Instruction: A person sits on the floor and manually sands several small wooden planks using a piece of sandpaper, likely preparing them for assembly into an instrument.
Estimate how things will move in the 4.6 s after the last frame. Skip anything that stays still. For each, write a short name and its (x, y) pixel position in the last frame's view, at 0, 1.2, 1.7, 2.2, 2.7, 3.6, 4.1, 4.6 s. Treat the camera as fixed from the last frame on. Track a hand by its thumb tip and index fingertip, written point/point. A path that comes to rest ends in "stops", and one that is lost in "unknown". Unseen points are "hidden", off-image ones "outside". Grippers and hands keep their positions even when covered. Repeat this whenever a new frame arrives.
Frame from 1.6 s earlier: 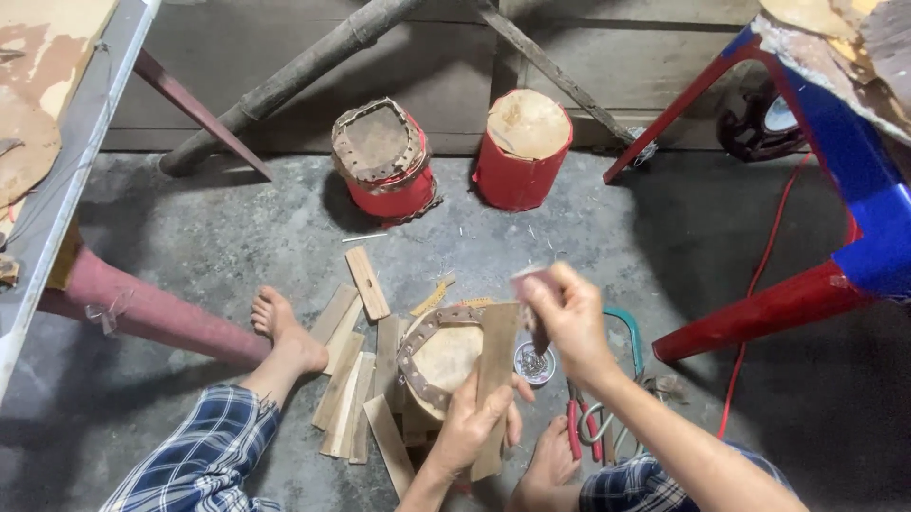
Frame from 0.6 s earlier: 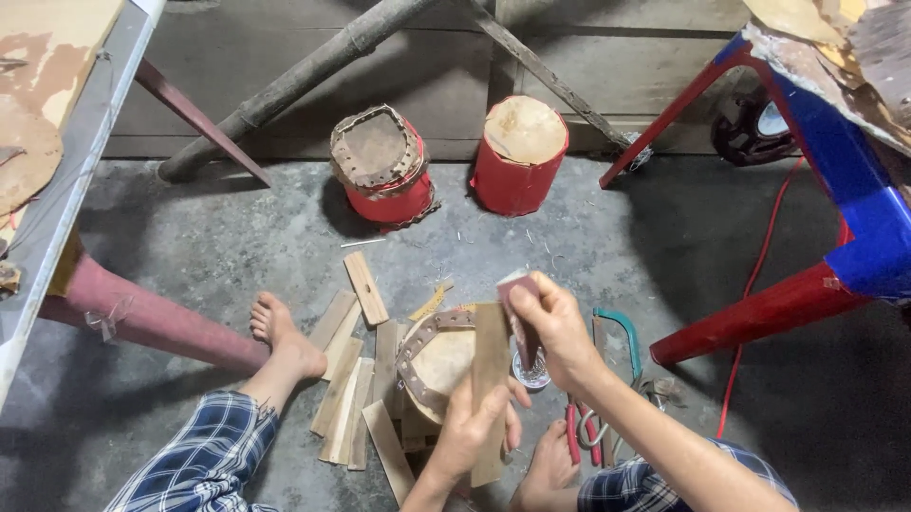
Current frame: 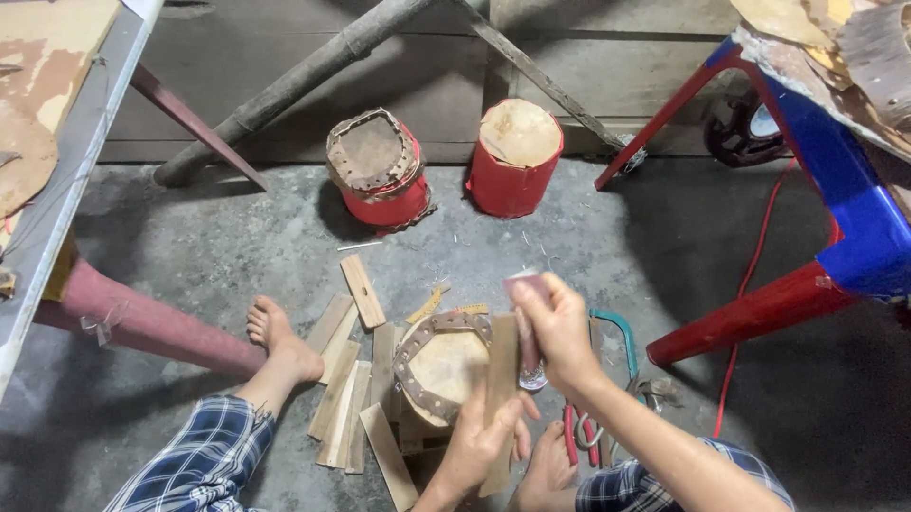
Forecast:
flat wooden plank: (500, 401) (491, 375) (485, 349) (480, 345) (485, 354) stops
folded reddish sandpaper: (527, 310) (545, 318) (576, 273) (505, 315) (514, 291) (521, 271) stops
left hand: (516, 404)/(522, 368) (436, 352)/(478, 329) (483, 375)/(477, 327) (476, 362)/(468, 316) (483, 375)/(472, 323) (485, 376)/(474, 324) (485, 377)/(474, 325) (471, 370)/(488, 330)
right hand: (520, 290)/(514, 296) (540, 335)/(545, 327) (574, 267)/(572, 266) (496, 325)/(505, 330) (508, 302)/(502, 304) (511, 274)/(512, 284) (515, 276)/(513, 280) (511, 279)/(517, 290)

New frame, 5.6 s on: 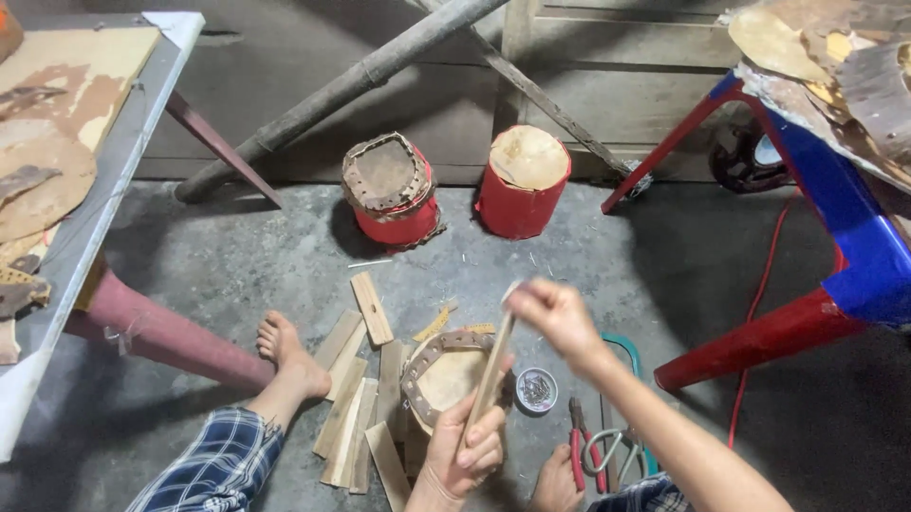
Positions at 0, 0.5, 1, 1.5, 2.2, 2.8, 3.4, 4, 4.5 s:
flat wooden plank: (487, 377) (483, 376) (498, 378) (481, 379) (492, 384) (494, 389) (503, 388) (497, 388) (496, 385)
folded reddish sandpaper: (517, 296) (515, 298) (539, 297) (506, 321) (528, 292) stops
left hand: (481, 390)/(511, 359) (474, 380)/(516, 367) (495, 386)/(528, 364) (480, 395)/(479, 408) (488, 396)/(518, 372) stops
right hand: (512, 304)/(508, 308) (507, 305)/(503, 303) (536, 301)/(527, 284) (491, 329)/(504, 281) (518, 291)/(517, 297) stops

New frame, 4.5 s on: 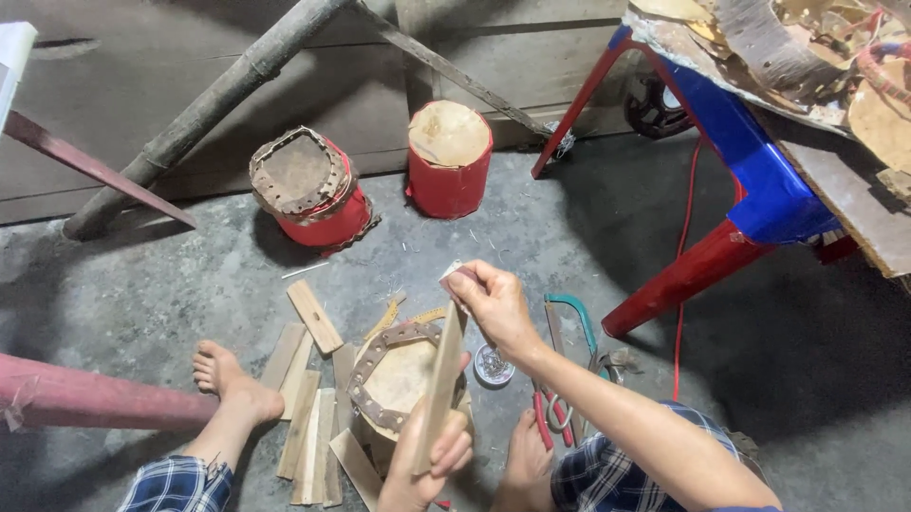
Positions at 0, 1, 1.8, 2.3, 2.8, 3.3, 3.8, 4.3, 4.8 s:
flat wooden plank: (443, 378) (446, 386) (445, 387) (443, 387) (421, 368) (436, 385) (443, 386) (427, 370) (434, 366)
folded reddish sandpaper: (458, 282) (458, 283) (465, 300) (466, 307) (465, 303) (476, 311) (479, 307) (480, 294) (470, 286)
left hand: (436, 386)/(469, 357) (444, 385)/(469, 356) (439, 383)/(470, 356) (435, 376)/(465, 361) (415, 392)/(445, 353) (436, 392)/(469, 360) (432, 384)/(471, 358) (411, 379)/(455, 352) (434, 396)/(432, 340)
right hand: (452, 280)/(446, 288) (452, 283)/(446, 291) (453, 280)/(447, 292) (453, 273)/(449, 282) (446, 279)/(438, 274) (457, 284)/(451, 289) (459, 268)/(463, 293) (471, 270)/(471, 271) (460, 290)/(456, 248)

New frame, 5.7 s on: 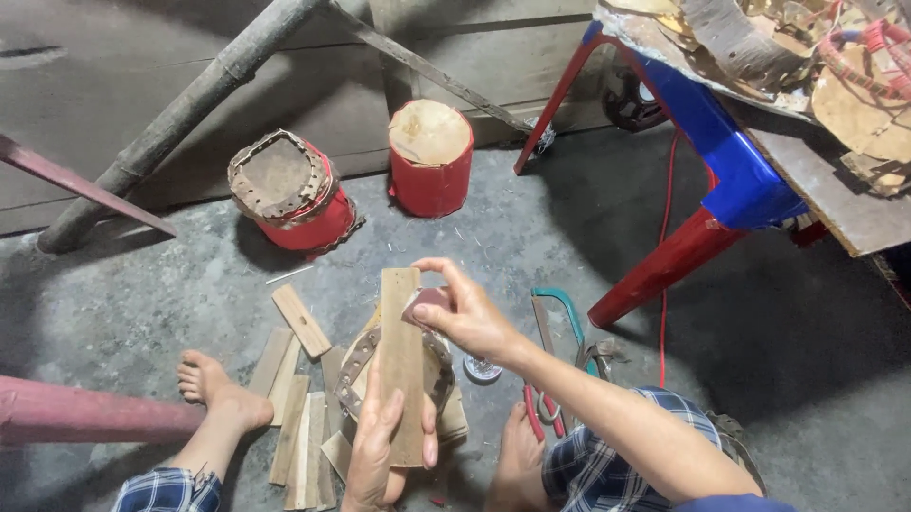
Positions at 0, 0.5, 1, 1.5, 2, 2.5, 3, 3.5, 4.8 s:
folded reddish sandpaper: (428, 306) (436, 284) (441, 274) (436, 277) (434, 292) (438, 304) (442, 265) (414, 331) (421, 317)
left hand: (398, 391)/(392, 336) (409, 399)/(396, 340) (422, 409)/(402, 344) (424, 408)/(398, 341) (423, 405)/(397, 338) (424, 410)/(397, 339) (422, 417)/(399, 343) (409, 405)/(375, 345) (406, 388)/(389, 340)
right hand: (419, 313)/(413, 269) (426, 289)/(423, 246) (435, 282)/(428, 252) (433, 286)/(422, 271) (432, 303)/(425, 307) (438, 315)/(431, 319) (437, 269)/(433, 276) (413, 337)/(409, 342) (416, 323)/(409, 324)

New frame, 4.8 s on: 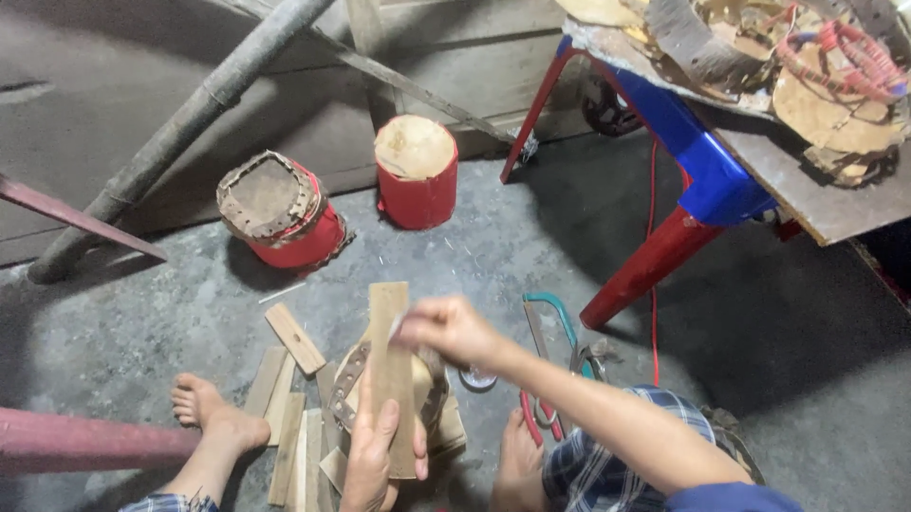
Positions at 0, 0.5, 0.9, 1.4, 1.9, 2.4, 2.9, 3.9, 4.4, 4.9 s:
folded reddish sandpaper: (406, 330) (414, 323) (412, 306) (414, 325) (415, 319) (425, 287) (431, 289) (416, 307) (402, 347) (413, 326)
left hand: (395, 402)/(375, 354) (396, 404)/(385, 355) (395, 406)/(385, 357) (394, 404)/(381, 355) (397, 406)/(384, 359) (403, 409)/(392, 360) (404, 407)/(388, 353) (388, 401)/(380, 351) (379, 390)/(366, 353) (390, 395)/(375, 352)
right hand: (401, 336)/(394, 338) (409, 329)/(405, 335) (411, 307)/(403, 312) (407, 330)/(400, 334) (410, 325)/(405, 328) (417, 294)/(417, 302) (422, 285)/(419, 295) (412, 312)/(407, 319) (401, 357)/(394, 361) (408, 329)/(405, 335)

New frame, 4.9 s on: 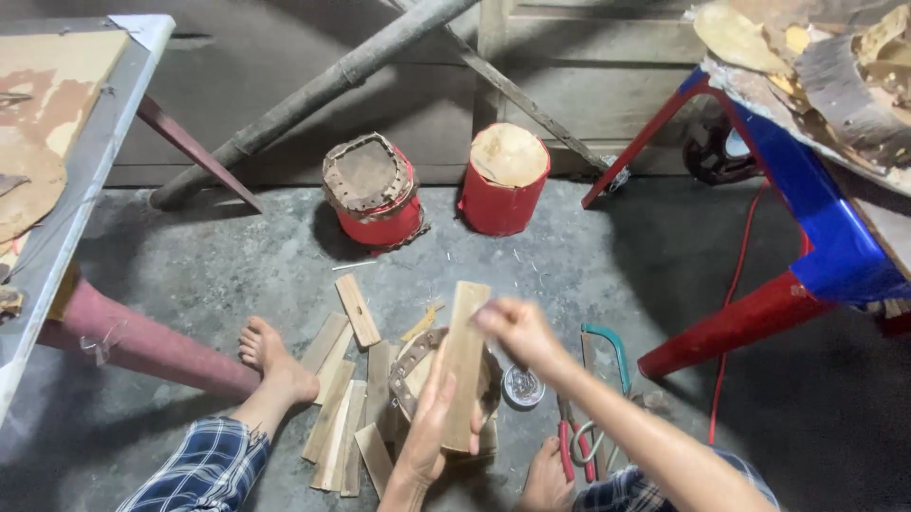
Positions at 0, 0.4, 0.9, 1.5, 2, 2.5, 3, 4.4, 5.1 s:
flat wooden plank: (461, 367) (459, 349) (440, 337) (434, 344) (447, 352) (450, 356) (448, 356) (469, 367) (469, 367)
folded reddish sandpaper: (485, 317) (545, 279) (533, 300) (513, 310) (473, 332) (472, 330) (467, 370) (503, 282) (506, 281)
left hand: (457, 374)/(446, 332) (430, 358)/(451, 325) (444, 369)/(435, 323) (445, 369)/(426, 321) (442, 368)/(433, 329) (443, 370)/(437, 330) (441, 372)/(437, 334) (462, 378)/(461, 333) (461, 378)/(462, 334)
right hand: (481, 319)/(476, 324) (543, 261)/(537, 268) (527, 282)/(525, 292) (506, 299)/(504, 308) (463, 340)/(464, 344) (465, 337)/(462, 342) (461, 384)/(462, 385) (495, 288)/(495, 298) (497, 284)/(496, 293)

